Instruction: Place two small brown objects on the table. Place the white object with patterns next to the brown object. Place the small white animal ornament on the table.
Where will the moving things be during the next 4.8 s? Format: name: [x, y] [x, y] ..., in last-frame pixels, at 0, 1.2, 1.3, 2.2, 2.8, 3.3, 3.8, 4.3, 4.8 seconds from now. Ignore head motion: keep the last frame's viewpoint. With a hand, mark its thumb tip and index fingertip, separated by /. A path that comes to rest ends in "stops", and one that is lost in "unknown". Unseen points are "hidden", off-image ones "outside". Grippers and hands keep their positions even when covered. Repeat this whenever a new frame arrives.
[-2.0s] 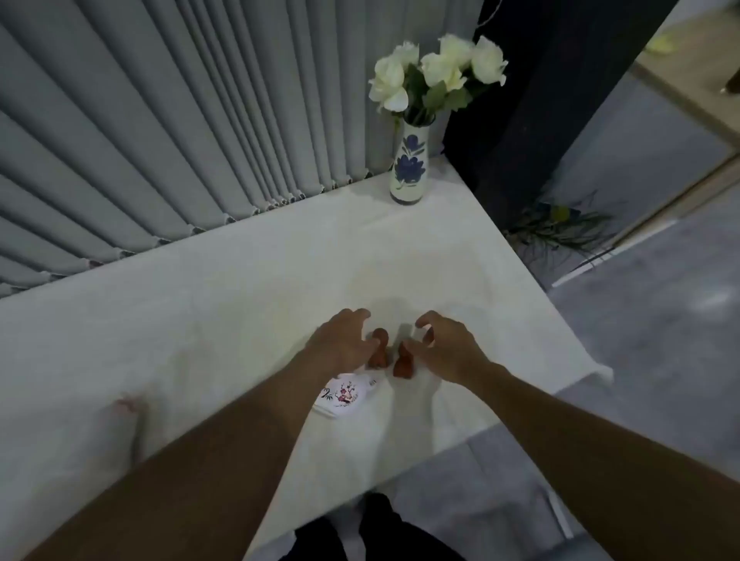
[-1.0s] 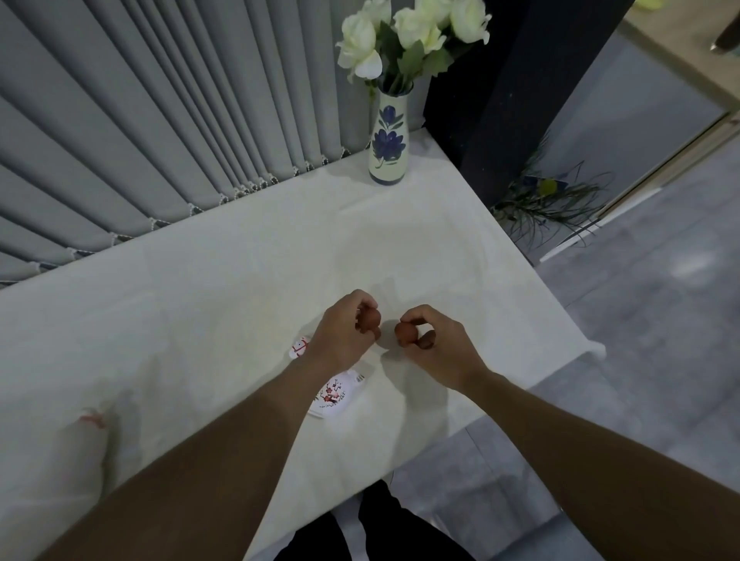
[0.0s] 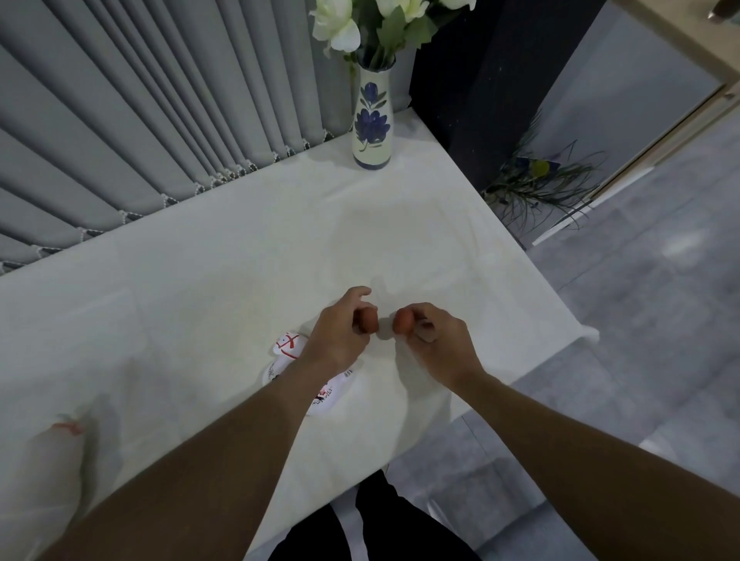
white patterned ornament with purple cord: [312, 377] [308, 384] [306, 383] [301, 350] stops
small white animal ornament: hidden [222, 465] [222, 465] [222, 465] [215, 454] [200, 412] [210, 404] [214, 399] [214, 399]
tall white doll figurine: [42, 492] [42, 492] [42, 492] [42, 492] [42, 492] [42, 492] [42, 492] [42, 492] [60, 492]
left hand: [354, 333]/[367, 295] [316, 362]/[299, 364] [311, 364]/[298, 363] [303, 372]/[287, 330] [224, 464]/[207, 424] [217, 427]/[190, 409] [219, 419]/[199, 405] [192, 423]/[171, 374] [96, 485]/[26, 448]
right hand: [410, 335]/[402, 324] [342, 391]/[415, 351] [342, 391]/[415, 351] [342, 390]/[414, 352] [253, 431]/[336, 383] [255, 429]/[334, 384] [255, 428]/[334, 383] [245, 454]/[307, 402] [190, 518]/[188, 456]

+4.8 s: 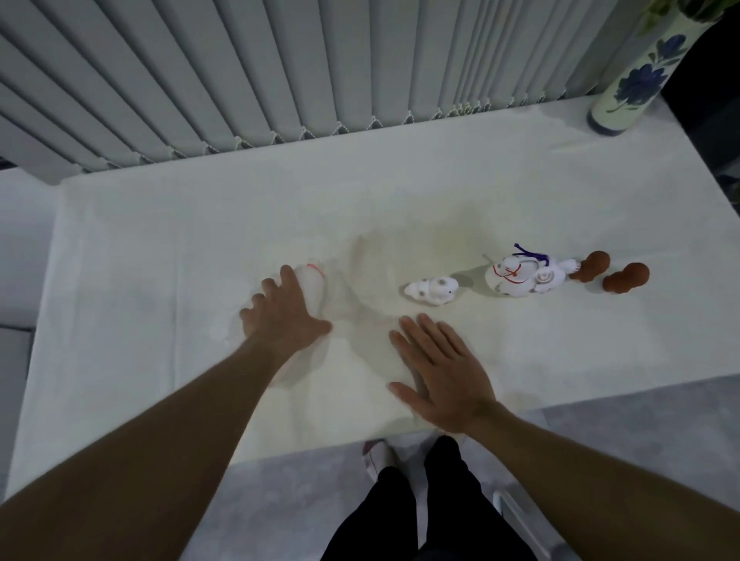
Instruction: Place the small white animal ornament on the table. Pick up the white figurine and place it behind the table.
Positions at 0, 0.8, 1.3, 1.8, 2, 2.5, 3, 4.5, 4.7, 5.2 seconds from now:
tall white doll figurine: [284, 324] [311, 248] [323, 242] [291, 255] [289, 254] [298, 258] [297, 260] [507, 118] [553, 94] [585, 73]
left hand: [334, 322]/[289, 275] [341, 245]/[286, 206] [355, 261]/[285, 233] [330, 263]/[275, 248] [326, 265]/[276, 246] [334, 287]/[281, 261] [331, 296]/[283, 264] [518, 158]/[495, 114] [572, 125]/[543, 88] [593, 101]/[576, 65]
right hand: [394, 379]/[398, 330] [393, 378]/[397, 329] [393, 377]/[398, 329] [393, 378]/[398, 329] [393, 377]/[398, 329] [393, 377]/[398, 330] [385, 380]/[396, 327] [493, 185]/[515, 135] [535, 152]/[556, 109] [564, 123]/[585, 90]

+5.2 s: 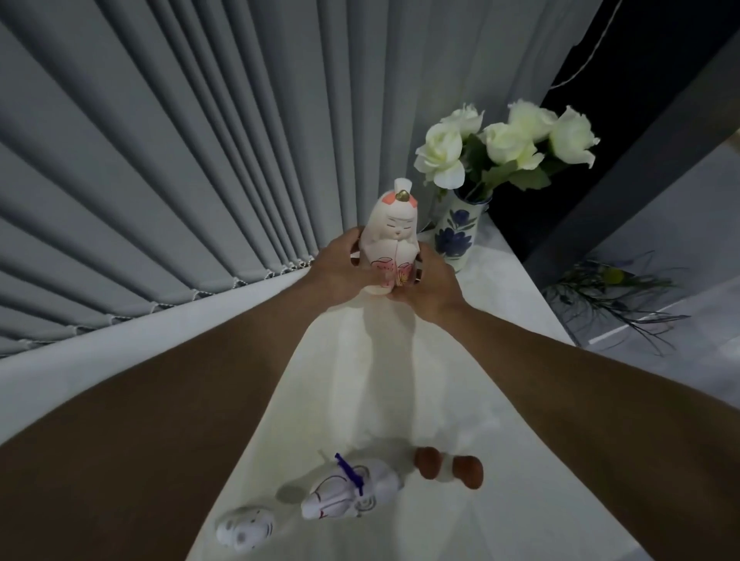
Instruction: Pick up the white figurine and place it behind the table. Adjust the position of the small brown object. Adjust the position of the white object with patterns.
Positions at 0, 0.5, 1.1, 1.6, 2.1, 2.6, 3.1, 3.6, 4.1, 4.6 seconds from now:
small brown clay figurine: [428, 462] [428, 462] [428, 462] [432, 460] [423, 375] [434, 311] [436, 302] stops
small brown clay figurine: [467, 471] [467, 471] [467, 471] [469, 468] [477, 396] [469, 312] [466, 304] stops
white patterned ornament with purple cord: [350, 488] [350, 488] [350, 488] [350, 488] [350, 488] [350, 488] [350, 488] [350, 488] [350, 488] [370, 482]
left hand: [394, 279]/[378, 237] [400, 276]/[379, 237] [430, 412]/[416, 375] [421, 474]/[434, 465] [414, 384]/[428, 386] [432, 324]/[444, 316] [439, 316]/[440, 308] [441, 318]/[440, 302] [417, 369]/[401, 341] [375, 541]/[369, 467]
right hand: [378, 294]/[399, 252] [384, 289]/[404, 254] [448, 376]/[459, 340] [463, 492]/[461, 445] [481, 415]/[475, 413] [467, 323]/[464, 323] [468, 321]/[463, 318] [462, 320]/[458, 314] [443, 354]/[475, 330] [417, 461]/[443, 419]

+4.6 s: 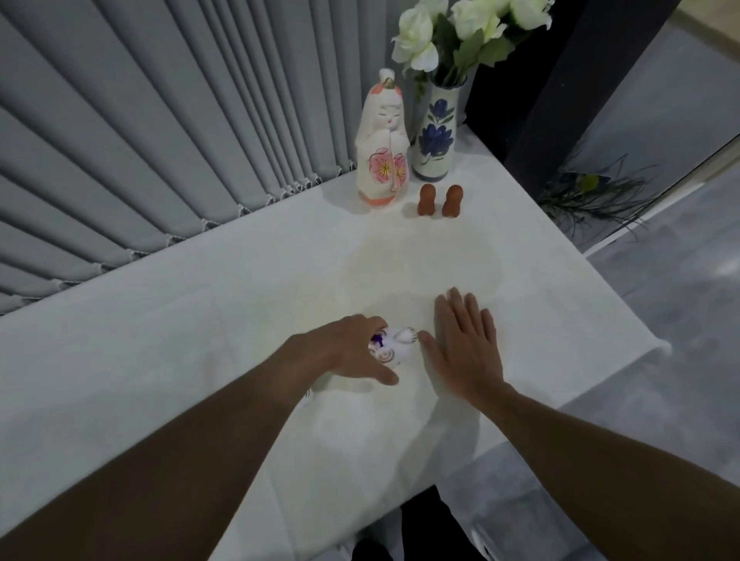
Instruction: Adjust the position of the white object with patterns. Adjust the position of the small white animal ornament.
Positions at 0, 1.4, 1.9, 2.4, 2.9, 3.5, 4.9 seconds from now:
white patterned ornament with purple cord: [387, 346] [394, 225] [395, 224] [386, 226] stops
small white animal ornament: [305, 397] [305, 397] [305, 397] [305, 397] [288, 393] [293, 352] [331, 235]
left hand: [398, 378]/[385, 336] [401, 241]/[385, 216] [402, 241]/[388, 217] [383, 251]/[353, 215] [294, 424]/[285, 376] [286, 360]/[286, 347] [325, 242]/[334, 234]
right hand: [425, 329]/[444, 298] [440, 258]/[461, 230] [439, 257]/[460, 230] [410, 286]/[432, 252] [341, 355]/[360, 307] [355, 340]/[375, 299] [392, 286]/[424, 252]

